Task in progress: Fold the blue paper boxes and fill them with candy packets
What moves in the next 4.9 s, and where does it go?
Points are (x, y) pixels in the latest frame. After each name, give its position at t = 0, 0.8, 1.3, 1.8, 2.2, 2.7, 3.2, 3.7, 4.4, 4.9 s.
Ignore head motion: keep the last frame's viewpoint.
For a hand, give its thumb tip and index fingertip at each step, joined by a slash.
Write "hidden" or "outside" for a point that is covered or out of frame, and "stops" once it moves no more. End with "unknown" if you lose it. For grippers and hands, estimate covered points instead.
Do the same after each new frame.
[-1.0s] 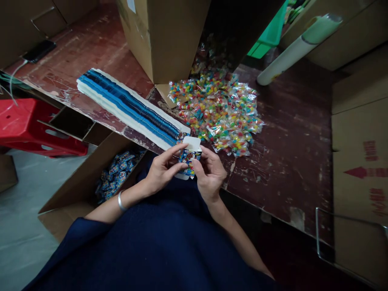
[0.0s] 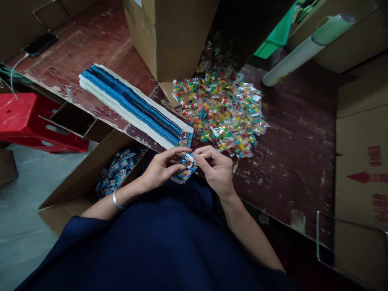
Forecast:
blue printed paper box: (187, 166) (167, 178) (191, 165) (189, 165) (196, 164) (195, 163) (193, 166) (187, 166) hidden hidden
blue printed paper box: (186, 140) (186, 140) (186, 140) (186, 140) (186, 140) (186, 140) (186, 140) (186, 140) (186, 141) (183, 149)
clear packet of colorful candy: hidden hidden (218, 170) (219, 166) (204, 155) (199, 156) hidden hidden hidden hidden
left hand: (188, 166)/(190, 152) (164, 176)/(166, 173) (192, 170)/(185, 163) (191, 170)/(184, 164) (195, 172)/(191, 165) (195, 169)/(189, 161) (196, 169)/(191, 154) (192, 167)/(187, 149) (134, 158)/(141, 153) (180, 145)/(185, 154)
right hand: (193, 156)/(195, 161) (233, 136)/(231, 138) (235, 147)/(237, 146) (214, 165)/(217, 160) (201, 153)/(208, 155) (202, 147)/(200, 156) (198, 160)/(198, 155) (190, 156)/(195, 156) (181, 160)/(182, 149) (191, 164)/(185, 164)

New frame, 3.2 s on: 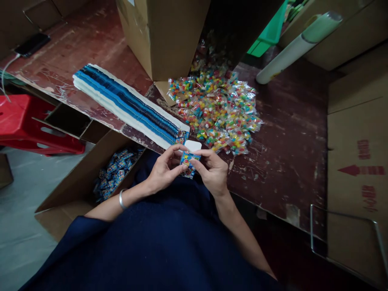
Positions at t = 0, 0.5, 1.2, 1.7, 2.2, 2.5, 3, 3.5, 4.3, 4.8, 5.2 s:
blue printed paper box: (182, 137) (182, 137) (182, 139) (179, 147) (180, 169) (184, 159) (187, 164) (183, 165) (176, 174) (171, 163) (188, 165)
clear packet of colorful candy: hidden hidden hidden hidden hidden hidden hidden hidden hidden (219, 150) (197, 155)
left hand: (192, 166)/(187, 152) (188, 164)/(183, 147) (131, 157)/(138, 153) (176, 143)/(181, 152) (182, 176)/(191, 164) (187, 163)/(188, 161) (189, 166)/(188, 152) (185, 163)/(180, 153) (178, 167)/(171, 159) (166, 168)/(168, 163) (187, 171)/(186, 164)
right hand: (194, 157)/(193, 152) (186, 154)/(190, 154) (177, 158)/(179, 147) (187, 162)/(182, 162) (183, 170)/(189, 162) (189, 161)/(198, 154) (194, 157)/(195, 154) (189, 156)/(193, 157) (198, 158)/(202, 149) (220, 150)/(220, 149) (202, 153)/(201, 155)

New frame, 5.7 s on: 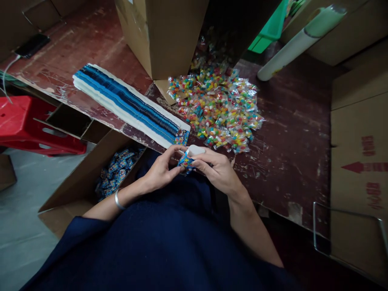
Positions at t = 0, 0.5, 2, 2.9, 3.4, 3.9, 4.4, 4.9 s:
blue printed paper box: (182, 137) (182, 137) (182, 142) (184, 158) (186, 159) (187, 160) (183, 164) (181, 164)
left hand: (189, 168)/(189, 153) (193, 167)/(185, 154) (177, 144)/(179, 152) (189, 163)/(190, 162) (188, 157)/(182, 153) (189, 165)/(187, 143) (185, 163)/(180, 149) (180, 166)/(186, 145)
right hand: (194, 158)/(189, 160) (192, 157)/(192, 156) (190, 156)/(185, 156) (190, 160)/(197, 154) (191, 154)/(192, 153) (192, 153)/(193, 145) (188, 150)/(194, 150) (187, 148)/(191, 155)

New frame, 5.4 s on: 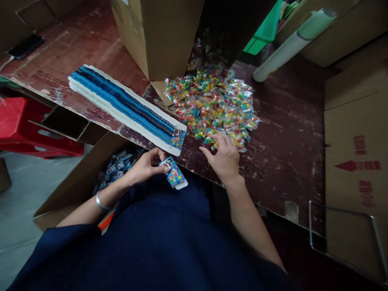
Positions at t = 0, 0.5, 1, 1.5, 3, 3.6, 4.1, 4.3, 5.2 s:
blue printed paper box: (174, 174) (175, 162) (183, 161) (182, 166) hidden hidden hidden hidden hidden
blue printed paper box: (177, 138) (177, 138) (177, 138) (177, 138) (173, 148) (180, 168) (179, 173) (179, 161) (183, 166)
blue printed paper box: hidden hidden hidden hidden (168, 169) (164, 154) stops
left hand: (171, 171)/(165, 162) (173, 168)/(172, 162) (187, 166)/(182, 144) (188, 168)/(176, 153) (174, 140)/(181, 145) (185, 176)/(192, 161) (184, 181)/(193, 167) (183, 162)/(184, 161) (185, 163)/(179, 150)
right hand: (200, 146)/(204, 140) (202, 150)/(202, 151) (189, 157)/(190, 145) (186, 155)/(190, 151) (182, 168)/(176, 165) (185, 167)/(192, 163) (186, 183)/(186, 176) (193, 162)/(194, 151) (190, 154)/(196, 152)

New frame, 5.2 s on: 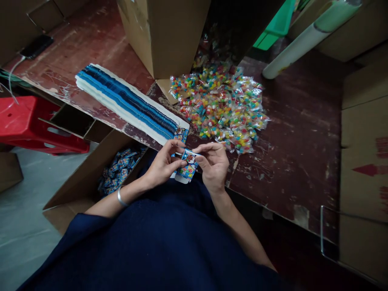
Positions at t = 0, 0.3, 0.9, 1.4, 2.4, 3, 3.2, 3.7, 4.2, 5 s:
blue printed paper box: (187, 165) (188, 165) (182, 179) (175, 168) (189, 163) (185, 163) (179, 167) hidden hidden hidden
blue printed paper box: (180, 135) (180, 135) (180, 135) (180, 135) (180, 135) (180, 135) (180, 135) (180, 137) (178, 144) (187, 154)
left hand: (190, 162)/(184, 149) (186, 165)/(190, 147) (185, 173)/(183, 165) (173, 171)/(174, 169) (192, 165)/(189, 152) (186, 166)/(184, 147) (181, 164)/(184, 152) (145, 154)/(149, 146) (175, 140)/(180, 148) (189, 156)/(189, 153)
right hand: (195, 153)/(201, 151) (192, 152)/(197, 155) (208, 153)/(204, 152) (216, 147)/(220, 148) (192, 156)/(193, 154) (188, 150)/(192, 152) (186, 149)/(186, 158) (177, 152)/(177, 143) (189, 159)/(182, 158) (193, 157)/(201, 147)

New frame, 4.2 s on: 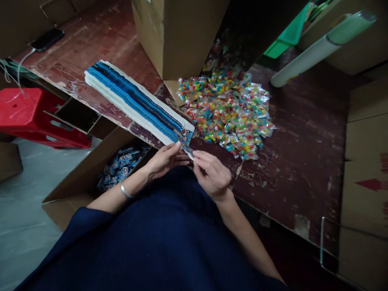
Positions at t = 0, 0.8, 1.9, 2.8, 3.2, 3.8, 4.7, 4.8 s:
blue printed paper box: (185, 146) (194, 158) (186, 166) (187, 182) (171, 182) (196, 164) (196, 167) (196, 169)
clear packet of colorful candy: hidden hidden hidden hidden (220, 135) (202, 153) hidden hidden
left hand: (182, 142)/(186, 151) (196, 160)/(195, 156) (191, 161)/(182, 150) (190, 174)/(189, 167) (169, 180)/(182, 170) (198, 170)/(192, 161) (202, 169)/(195, 156) (203, 171)/(193, 157)
right hand: (194, 162)/(188, 160) (200, 160)/(208, 152) (195, 159)/(195, 157) (198, 164)/(197, 171) (221, 137)/(218, 129) (207, 153)/(206, 152) (201, 158)/(201, 154) (201, 157)/(201, 158)

